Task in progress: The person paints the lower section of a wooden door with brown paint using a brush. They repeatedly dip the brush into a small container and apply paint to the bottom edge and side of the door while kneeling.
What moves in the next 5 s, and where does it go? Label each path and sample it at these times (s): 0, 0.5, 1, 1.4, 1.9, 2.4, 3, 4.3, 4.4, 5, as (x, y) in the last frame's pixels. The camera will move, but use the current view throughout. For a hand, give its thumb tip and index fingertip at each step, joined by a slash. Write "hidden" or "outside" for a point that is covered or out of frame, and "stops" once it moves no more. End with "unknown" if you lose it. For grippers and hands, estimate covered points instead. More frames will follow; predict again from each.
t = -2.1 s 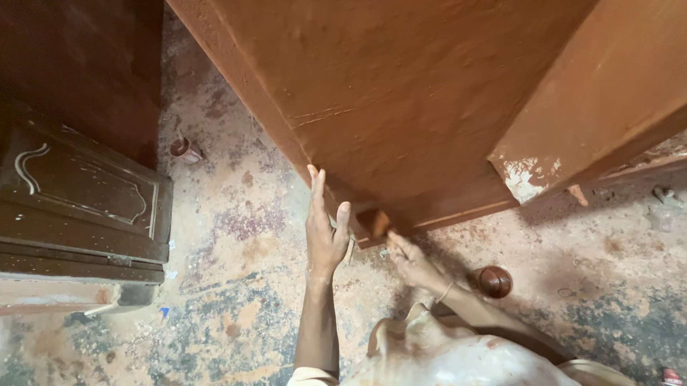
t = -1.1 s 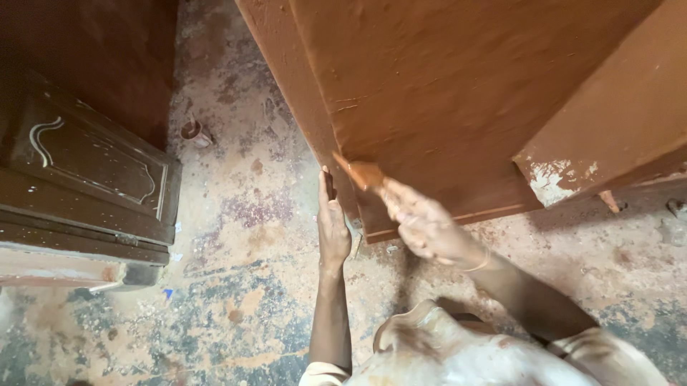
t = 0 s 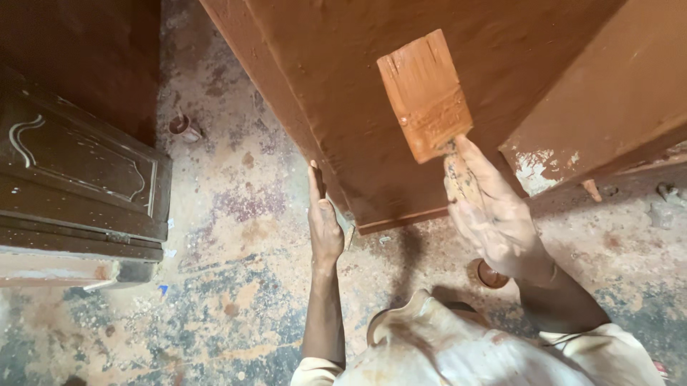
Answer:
wide paintbrush with wooden handle: (439, 134) (430, 189) (451, 181) (504, 154) (468, 191) (528, 161) (370, 215) (460, 179) (423, 188) (493, 167)
left hand: (322, 202)/(308, 165) (333, 196)/(318, 163) (338, 195)/(318, 162) (335, 194)/(316, 162) (334, 191)/(315, 162) (337, 193)/(319, 163) (340, 194)/(326, 168) (329, 196)/(323, 168) (327, 195)/(323, 167) (324, 199)/(322, 171)
right hand: (467, 216)/(460, 149) (442, 221)/(441, 191) (456, 217)/(460, 182) (515, 209)/(526, 167) (467, 226)/(475, 196) (515, 211)/(532, 178) (394, 244)/(388, 228) (454, 213)/(455, 202) (432, 226)/(430, 209) (476, 204)/(481, 183)

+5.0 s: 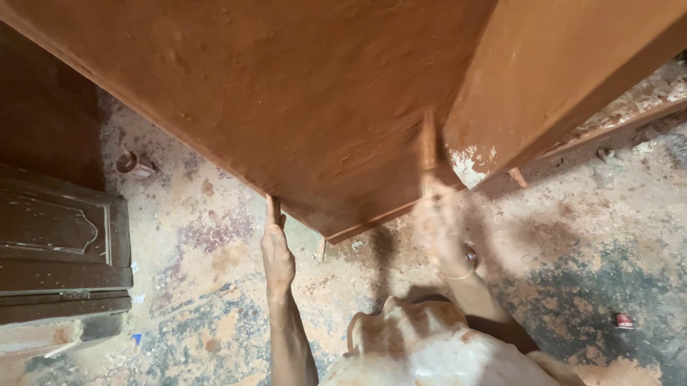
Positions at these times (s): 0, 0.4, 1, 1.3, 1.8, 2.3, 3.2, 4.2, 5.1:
wide paintbrush with wooden handle: (429, 164) (419, 157) (336, 203) (493, 122) (456, 111) (429, 158) (382, 143) (339, 213) (316, 210)
right hand: (421, 203)/(422, 181) (430, 193)/(421, 176) (375, 226)/(364, 211) (493, 174)/(484, 144) (462, 168)/(471, 138) (451, 212)/(452, 176) (403, 202)/(406, 167) (357, 246)/(351, 226) (336, 237)/(326, 220)

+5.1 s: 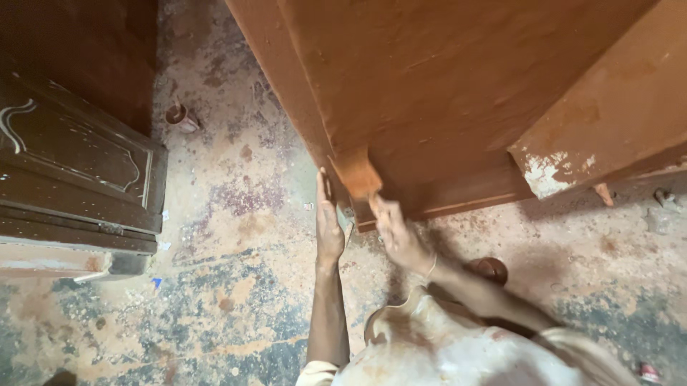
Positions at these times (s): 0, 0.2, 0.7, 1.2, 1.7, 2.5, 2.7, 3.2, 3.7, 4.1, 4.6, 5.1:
wide paintbrush with wooden handle: (367, 188) (389, 234) (481, 124) (443, 202) (514, 143) (605, 157) (516, 160) (486, 173) (446, 198) (481, 177) (432, 199) (560, 159)
left hand: (323, 201)/(319, 171) (323, 202)/(318, 176) (363, 205)/(352, 178) (365, 207)/(351, 178) (383, 206)/(365, 175) (389, 199)/(369, 171) (388, 201)/(370, 172) (388, 203)/(370, 174) (383, 200)/(369, 172) (380, 204)/(366, 173) (376, 202)/(358, 173) (374, 204)/(358, 174)
right hand: (381, 219)/(376, 199) (390, 252)/(386, 240) (506, 190)/(504, 152) (454, 224)/(452, 210) (510, 179)/(518, 156) (562, 226)/(596, 186) (491, 209)/(511, 178) (490, 223)/(494, 191) (449, 228)/(450, 209) (490, 218)/(489, 190) (435, 230)/(438, 209) (545, 215)/(560, 185)

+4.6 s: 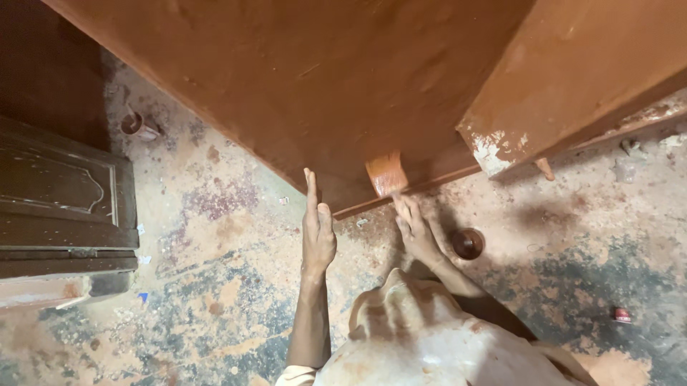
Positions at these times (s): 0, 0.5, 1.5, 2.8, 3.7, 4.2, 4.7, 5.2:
wide paintbrush with wooden handle: (392, 187) (500, 136) (388, 163) (326, 224) (363, 195) (367, 190) (300, 222) (292, 216)
left hand: (324, 203)/(305, 173) (321, 206)/(305, 175) (316, 204)/(302, 177) (349, 243)/(344, 230) (379, 228)/(354, 201) (388, 227)/(366, 202) (330, 233)/(307, 225) (328, 231)/(295, 223)
right hand: (399, 217)/(400, 195) (492, 194)/(503, 162) (404, 212)/(406, 182) (354, 259)/(337, 230) (397, 154)/(404, 109) (397, 155)/(400, 110) (400, 157)/(400, 114) (405, 156)/(404, 111)

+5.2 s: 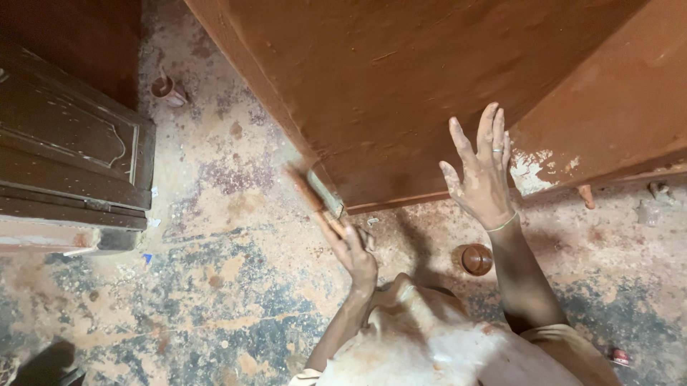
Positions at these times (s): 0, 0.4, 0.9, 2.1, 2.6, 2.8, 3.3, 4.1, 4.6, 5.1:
wide paintbrush with wooden handle: (316, 204) (385, 185) (308, 202) (338, 175) (398, 185) (393, 189) (406, 156) (354, 163) (357, 201) (379, 163)
left hand: (350, 225)/(316, 211) (398, 229)/(376, 196) (338, 228)/(305, 209) (362, 224)/(334, 190) (395, 236)/(386, 199) (392, 234)/(383, 204) (353, 214)/(354, 186) (300, 193)/(297, 161) (295, 196)/(289, 164) (303, 196)/(302, 165)
right hand: (442, 163)/(453, 119) (443, 164)/(453, 117) (442, 165)/(452, 117) (439, 172)/(450, 122) (408, 214)/(407, 184) (401, 229)/(407, 189) (405, 203)/(418, 167) (376, 216)/(367, 173) (358, 224)/(352, 199) (384, 203)/(381, 173)

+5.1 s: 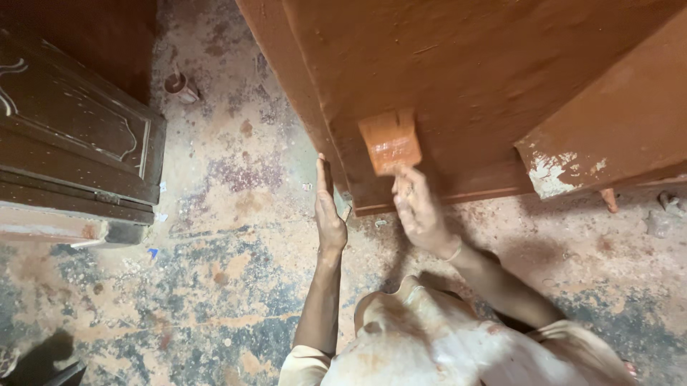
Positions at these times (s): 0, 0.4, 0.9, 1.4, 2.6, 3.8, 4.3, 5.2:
wide paintbrush with wooden handle: (396, 161) (414, 180) (415, 198) (489, 158) (451, 195) (391, 194) (377, 209) (370, 228)
left hand: (320, 191)/(319, 159) (329, 189)/(326, 158) (340, 189)/(334, 156) (352, 187)/(343, 153) (327, 181)/(322, 157) (334, 203)/(322, 180) (331, 206)/(322, 182) (326, 205)/(320, 183)
right hand: (399, 201)/(399, 171) (424, 212)/(418, 186) (417, 221)/(417, 198) (486, 203)/(493, 173) (446, 223)/(452, 199) (400, 225)/(393, 202) (378, 231)/(377, 213) (364, 245)/(365, 227)

